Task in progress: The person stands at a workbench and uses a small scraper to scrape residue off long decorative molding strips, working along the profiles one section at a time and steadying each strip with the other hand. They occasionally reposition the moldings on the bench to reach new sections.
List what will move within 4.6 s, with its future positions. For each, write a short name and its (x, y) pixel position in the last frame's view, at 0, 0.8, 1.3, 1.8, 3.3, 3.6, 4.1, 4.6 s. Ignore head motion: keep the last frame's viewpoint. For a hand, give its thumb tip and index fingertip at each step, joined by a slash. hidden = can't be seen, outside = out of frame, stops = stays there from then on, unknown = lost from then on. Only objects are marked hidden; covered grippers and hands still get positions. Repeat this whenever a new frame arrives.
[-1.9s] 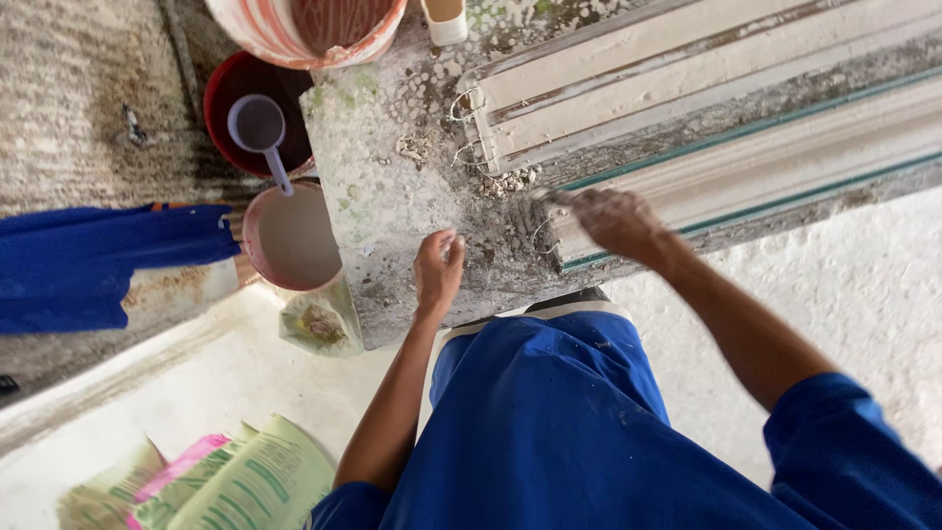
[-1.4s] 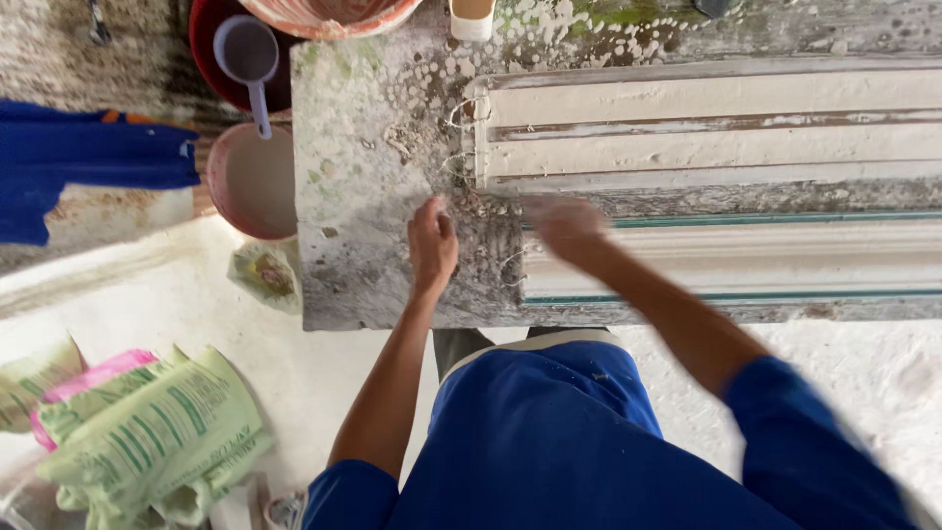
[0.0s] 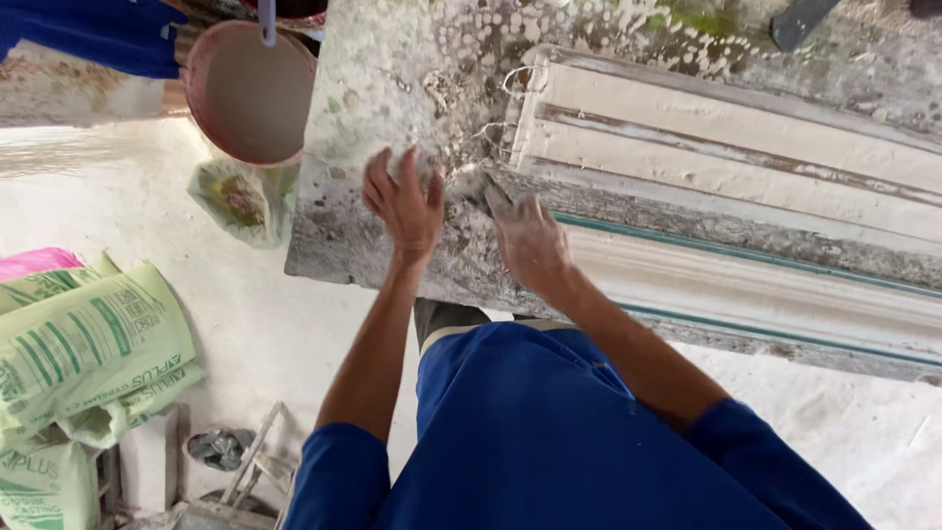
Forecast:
scraper with plaster-coated white handle: (497, 199) (490, 138) (469, 200) (460, 148) (341, 209) (322, 261) (473, 280) (545, 267)
left hand: (449, 179)/(426, 161) (443, 242)/(429, 216) (453, 147)/(446, 125) (403, 216)/(402, 218) (304, 210)/(343, 206) (294, 223)/(330, 215) (262, 210)/(248, 191) (463, 147)/(455, 114)
right hand: (502, 233)/(494, 194) (496, 174)/(503, 155) (472, 216)/(489, 181) (465, 159)/(474, 165) (386, 221)/(368, 190) (359, 271)/(368, 262) (458, 286)/(464, 260) (517, 282)/(528, 266)

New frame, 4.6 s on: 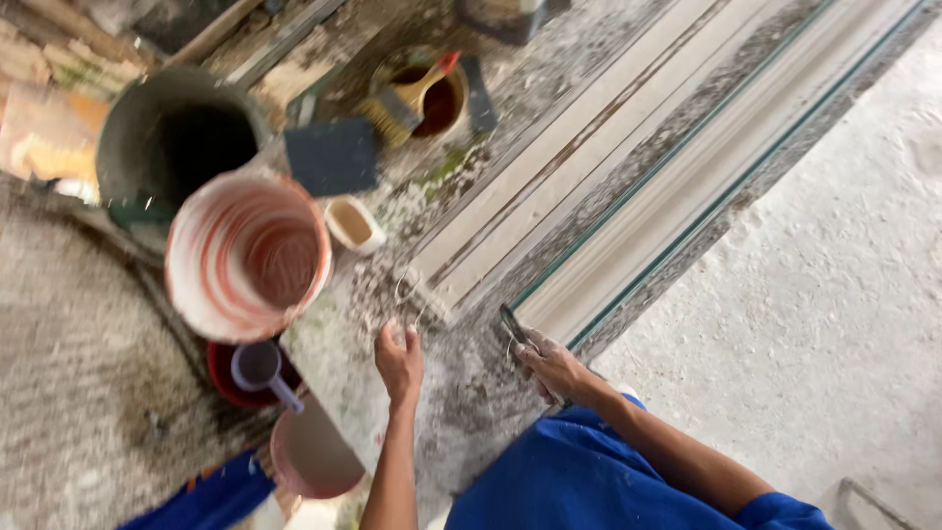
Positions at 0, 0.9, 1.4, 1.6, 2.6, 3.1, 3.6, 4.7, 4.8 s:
scraper with plaster-coated white handle: (517, 328) outside outside stops
scraper with red-brown handle: hidden hidden hidden hidden outside outside (604, 221) (489, 335) (479, 330)
left hand: (410, 327)/(390, 318) (486, 274)/(453, 250) (486, 281)/(453, 258) (486, 275)/(456, 251) (454, 266)/(423, 248) (448, 248)/(422, 236) (433, 292)/(414, 280) (426, 321)/(421, 319) (432, 325)/(430, 330)
right hand: (522, 355)/(523, 337) (583, 10)/outside (591, 4)/outside (600, 11)/outside outside outside (607, 232)/(606, 225) (490, 346)/(477, 325) (482, 341)/(468, 319)

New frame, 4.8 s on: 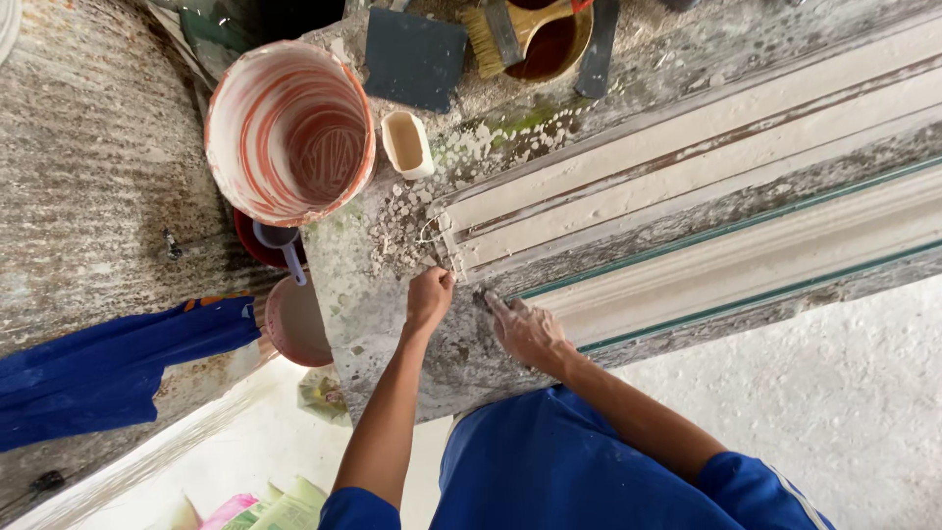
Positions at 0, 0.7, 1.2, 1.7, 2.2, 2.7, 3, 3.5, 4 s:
scraper with red-brown handle: (495, 306) (490, 294) (487, 296) (484, 278) (511, 259) (492, 261) (490, 263) (474, 257) (471, 268)
left hand: (453, 275)/(449, 277) (481, 236)/(483, 244) (493, 243)/(495, 247) (496, 234)/(483, 236) (496, 282)/(494, 295) (502, 287)/(500, 296) (460, 299)/(457, 291) (456, 230)/(454, 240) (477, 213)/(473, 223)
right hand: (493, 319)/(489, 291) (494, 314)/(480, 285) (483, 304)/(472, 274) (483, 298)/(477, 273) (506, 267)/(509, 239) (491, 267)/(485, 244) (488, 260)/(480, 241) (472, 278)/(471, 260) (461, 271)/(459, 250)

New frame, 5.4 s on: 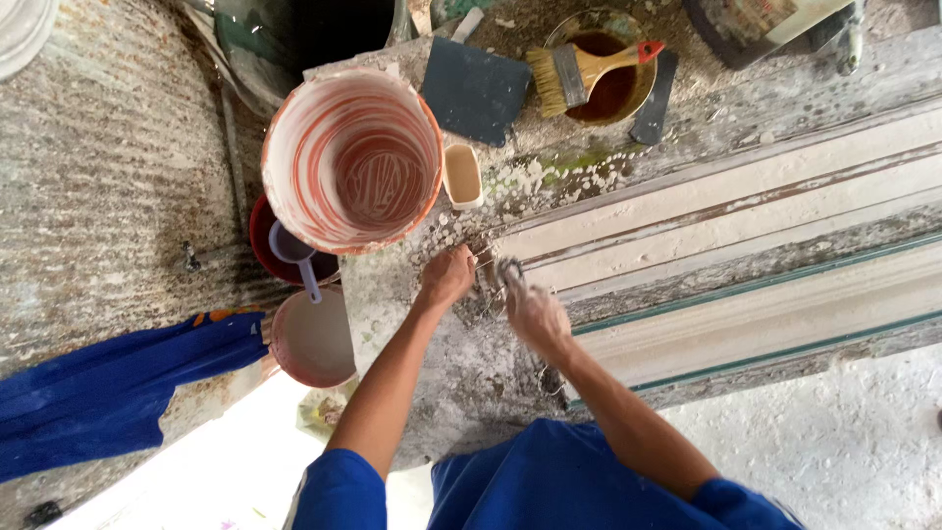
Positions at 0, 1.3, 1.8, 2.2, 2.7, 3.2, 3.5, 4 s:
scraper with red-brown handle: (517, 284) (559, 223) (526, 225) (518, 227) (538, 273) (500, 296) (498, 291) (502, 285)
left hand: (471, 257)/(465, 261) (507, 270)/(500, 270) (498, 271)/(492, 270) (488, 270)/(487, 269) (486, 249)/(486, 255) (507, 237)/(497, 246) (509, 235)/(492, 241) (484, 233)/(481, 236)
right hand: (510, 294)/(509, 276) (542, 228)/(524, 223) (520, 224)/(516, 223) (519, 230)/(523, 235) (538, 281)/(534, 259) (492, 300)/(488, 276) (490, 302)/(490, 276) (491, 294)/(494, 277)

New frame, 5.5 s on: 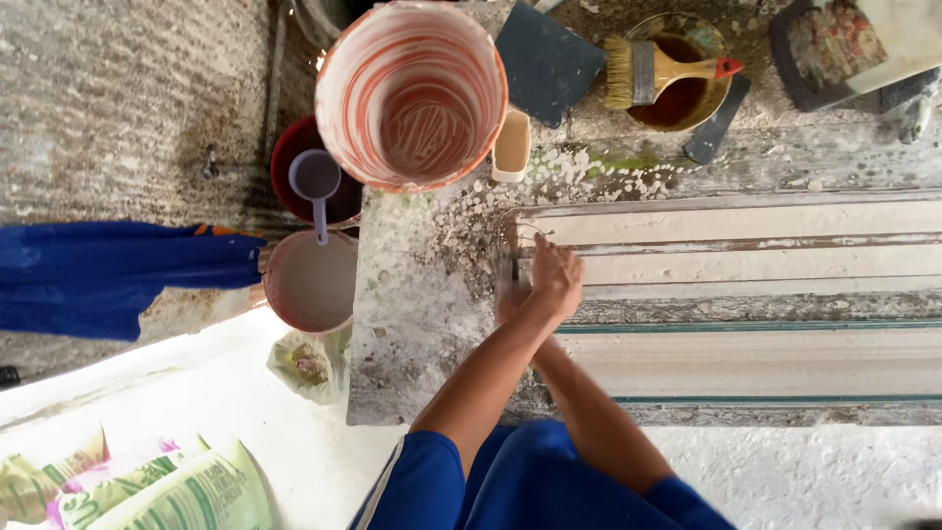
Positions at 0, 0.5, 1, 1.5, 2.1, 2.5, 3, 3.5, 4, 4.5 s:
scraper with red-brown handle: (514, 272) (518, 241) (502, 339) (505, 303) (514, 273) (490, 349) (486, 328) (474, 280) (462, 256) (451, 211)
left hand: (571, 272)/(556, 263) (593, 267)/(588, 270) (435, 320)/(429, 335) (412, 355)/(405, 375) (420, 350)/(420, 341) (409, 353)/(411, 344) (408, 346)/(409, 341) (404, 347)/(403, 366) (393, 349)/(389, 337) (391, 354)/(388, 341)
right hand: (489, 299)/(501, 284) (495, 265)/(506, 249) (502, 299)/(507, 294) (514, 277)/(513, 277) (505, 276)/(514, 248) (480, 337)/(501, 299) (477, 326)/(490, 294) (463, 279)/(484, 250) (455, 260)/(466, 248) (447, 231)/(448, 221)

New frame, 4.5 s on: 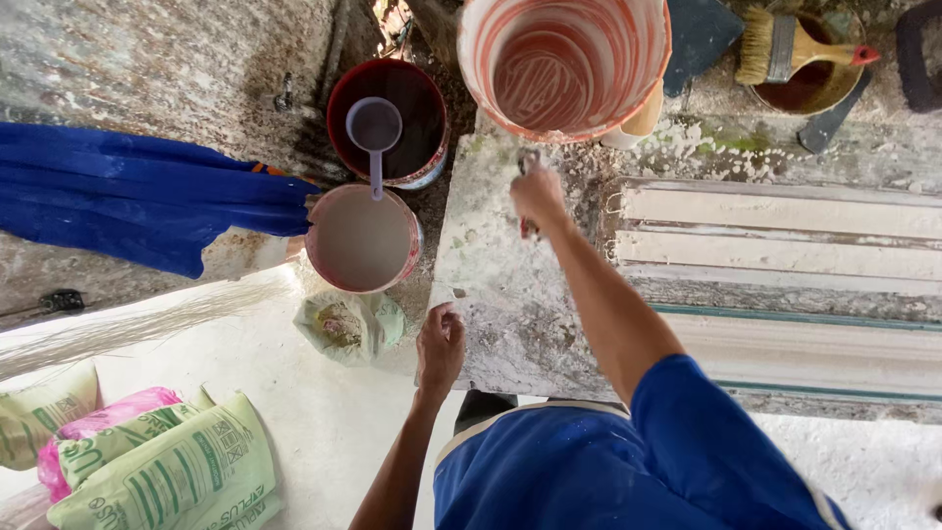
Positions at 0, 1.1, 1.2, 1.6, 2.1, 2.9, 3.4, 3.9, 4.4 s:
scraper with red-brown handle: (525, 180) (546, 268) (550, 260) (594, 235) (623, 316) (592, 276) (590, 311) (617, 311) (662, 293)
left hand: (455, 321)/(451, 308) (487, 313)/(482, 330) (488, 314)/(484, 317) (553, 277)/(544, 271) (574, 280)/(562, 282) (616, 249)/(600, 246) (570, 253)/(566, 249) (552, 269)/(539, 278) (554, 267)/(550, 278)
right hand: (520, 200)/(520, 190) (546, 253)/(573, 229) (548, 243)/(573, 222) (599, 255)/(604, 230) (618, 327)/(622, 298) (587, 302)/(591, 271) (592, 317)/(593, 291) (613, 320)/(611, 298) (672, 306)/(639, 283)

